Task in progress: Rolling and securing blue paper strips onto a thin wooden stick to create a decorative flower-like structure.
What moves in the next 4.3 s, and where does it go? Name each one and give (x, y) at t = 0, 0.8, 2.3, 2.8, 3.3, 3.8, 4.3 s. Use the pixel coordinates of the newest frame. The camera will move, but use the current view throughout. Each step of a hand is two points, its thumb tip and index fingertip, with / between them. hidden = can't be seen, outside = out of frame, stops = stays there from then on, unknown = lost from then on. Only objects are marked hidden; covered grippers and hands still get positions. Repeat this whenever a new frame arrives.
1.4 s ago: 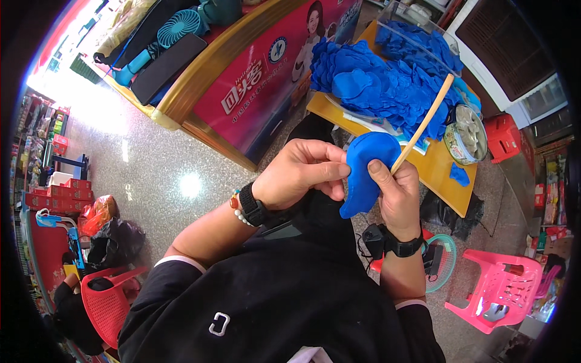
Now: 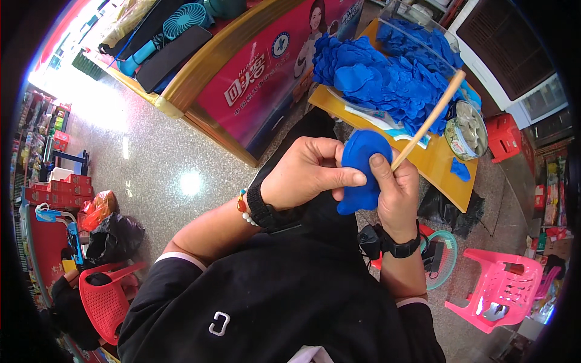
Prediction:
blue fabric petal piece: (364, 165) (366, 166) (353, 157) (353, 154) (350, 135) (360, 147) (366, 146)
thin wooden stick: (428, 123) (429, 122) (428, 120) (422, 117) (389, 113) (406, 102) (429, 108)
left hand: (362, 174)/(357, 174) (349, 171)/(354, 165) (359, 147)/(357, 138) (362, 143)/(368, 138) (357, 127)/(355, 127) (361, 140)/(362, 140) (354, 130)/(367, 132)
right hand: (378, 155)/(363, 152) (377, 153)/(368, 154) (369, 158)/(374, 163) (365, 157)/(372, 166) (345, 161)/(357, 154) (375, 143)/(380, 146) (380, 144)/(386, 138)

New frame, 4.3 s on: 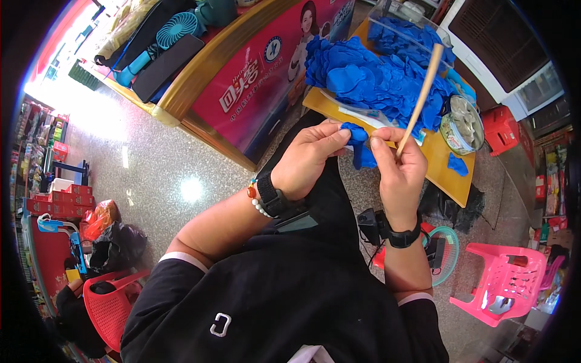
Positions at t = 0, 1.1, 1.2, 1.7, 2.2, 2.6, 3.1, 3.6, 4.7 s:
blue fabric petal piece: (359, 145) (359, 173) (364, 171) (350, 155) (340, 179) (373, 166) (374, 180) (358, 154) (364, 161)
thin wooden stick: (419, 103) (393, 103) (400, 100) (380, 106) (364, 105) (434, 131) (424, 126) (414, 139) (409, 116)
left hand: (346, 130)/(359, 131) (358, 159)/(359, 151) (359, 158)/(360, 150) (347, 132)/(349, 132) (341, 167)/(342, 164) (360, 154)/(370, 148) (368, 171)/(375, 172) (349, 146)/(350, 145) (358, 151)/(355, 149)
right hand: (372, 142)/(378, 136) (371, 153)/(373, 152) (378, 149)/(380, 148) (373, 155)/(376, 158) (364, 153)/(367, 153) (394, 157)/(394, 153) (387, 157)/(393, 160) (372, 166)/(376, 168) (376, 155)/(376, 158)

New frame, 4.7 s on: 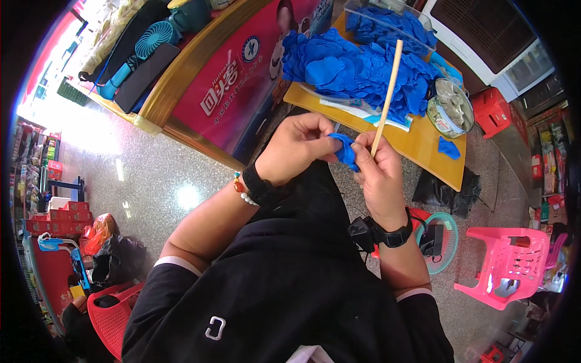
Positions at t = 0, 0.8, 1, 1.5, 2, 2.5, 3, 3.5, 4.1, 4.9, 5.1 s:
blue fabric petal piece: (345, 151) (351, 135) (350, 139) (336, 139) (334, 137) (337, 146) (337, 150) (336, 152) (335, 145) (337, 142) (332, 134)
thin wooden stick: (389, 101) (390, 93) (387, 94) (370, 99) (364, 109) (375, 106) (393, 91) (394, 96) (384, 100) (390, 102) (382, 104)
left hand: (339, 142)/(335, 139) (346, 137)/(337, 131) (345, 139)/(336, 134) (336, 126)/(329, 115) (342, 129)/(327, 122) (341, 137)/(330, 130) (342, 138)/(321, 139) (338, 138)/(325, 133) (333, 130)/(319, 128) (336, 134)/(337, 125) (338, 119)/(332, 110)
right hand: (357, 143)/(358, 147) (363, 133)/(360, 140) (360, 135)/(358, 140) (341, 149)/(343, 159) (336, 158)/(342, 164) (344, 155)/(347, 165) (357, 142)/(355, 140) (350, 146)/(350, 146) (344, 149)/(353, 147) (345, 145)/(348, 149) (339, 148)/(344, 154)

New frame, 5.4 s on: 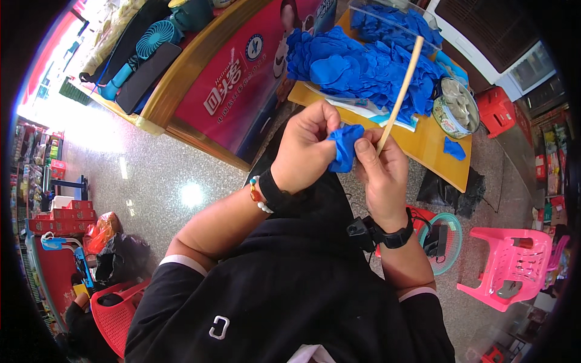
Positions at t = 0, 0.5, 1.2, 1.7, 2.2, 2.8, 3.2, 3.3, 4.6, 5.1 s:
blue fabric petal piece: (345, 146) (331, 130) (349, 144) (347, 148) (340, 145) (340, 149) (339, 141) (338, 140) (344, 145) (346, 157)
thin wooden stick: (400, 98) (428, 105) (402, 87) (408, 84) (393, 89) (388, 79) (385, 91) (387, 95) (420, 86) (404, 82)
left hand: (349, 136)/(335, 130) (322, 122)/(310, 120) (342, 143)/(343, 128) (333, 144)/(335, 131) (335, 133)/(330, 122) (334, 141)/(333, 129) (336, 136)/(337, 128) (337, 133)/(334, 124) (337, 143)/(336, 132) (332, 147)/(361, 130)
right hand: (361, 140)/(360, 143) (388, 133)/(386, 133) (371, 130)/(368, 137) (368, 129)/(366, 135) (357, 137)/(354, 144) (356, 136)/(364, 139) (351, 145)/(358, 151) (348, 149)/(356, 154) (380, 133)/(379, 127) (366, 140)/(363, 137)

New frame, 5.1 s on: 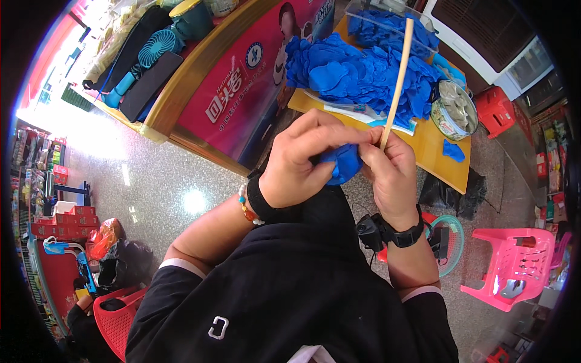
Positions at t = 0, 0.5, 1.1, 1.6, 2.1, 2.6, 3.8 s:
blue fabric petal piece: (343, 163) (336, 161) (338, 158) (338, 157) (359, 167) (363, 179) (330, 145)
thin wooden stick: (399, 87) (384, 87) (386, 94) (381, 99) (415, 102) (404, 104) (373, 98)
left hand: (329, 153)/(356, 136) (317, 146)/(330, 137) (337, 140)/(336, 121) (345, 141)/(336, 132) (341, 160)/(340, 158) (364, 207)/(347, 200) (342, 178)/(343, 163)
right hand: (363, 146)/(360, 143) (358, 148)/(353, 148) (349, 147)/(349, 160) (352, 149)/(356, 152) (381, 135)/(378, 139) (370, 144)/(369, 149) (348, 147)/(349, 154)

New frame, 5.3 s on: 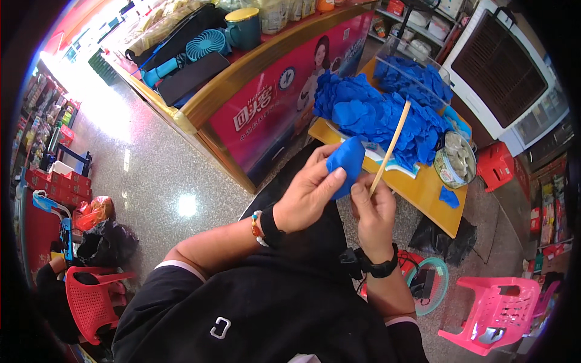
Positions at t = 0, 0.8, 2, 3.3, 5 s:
blue fabric petal piece: (347, 163) (350, 165) (317, 135) (333, 144) (315, 138)
thin wooden stick: (390, 151) (399, 138) (366, 146) (356, 165) (342, 163)
left hand: (343, 174)/(354, 161) (349, 183)/(360, 164) (292, 115)/(310, 117) (329, 143)/(330, 147) (309, 125)/(324, 132)
right hand: (355, 184)/(356, 188) (362, 172)/(361, 178) (373, 181)/(357, 182) (361, 194)/(349, 192) (370, 190)/(370, 184)

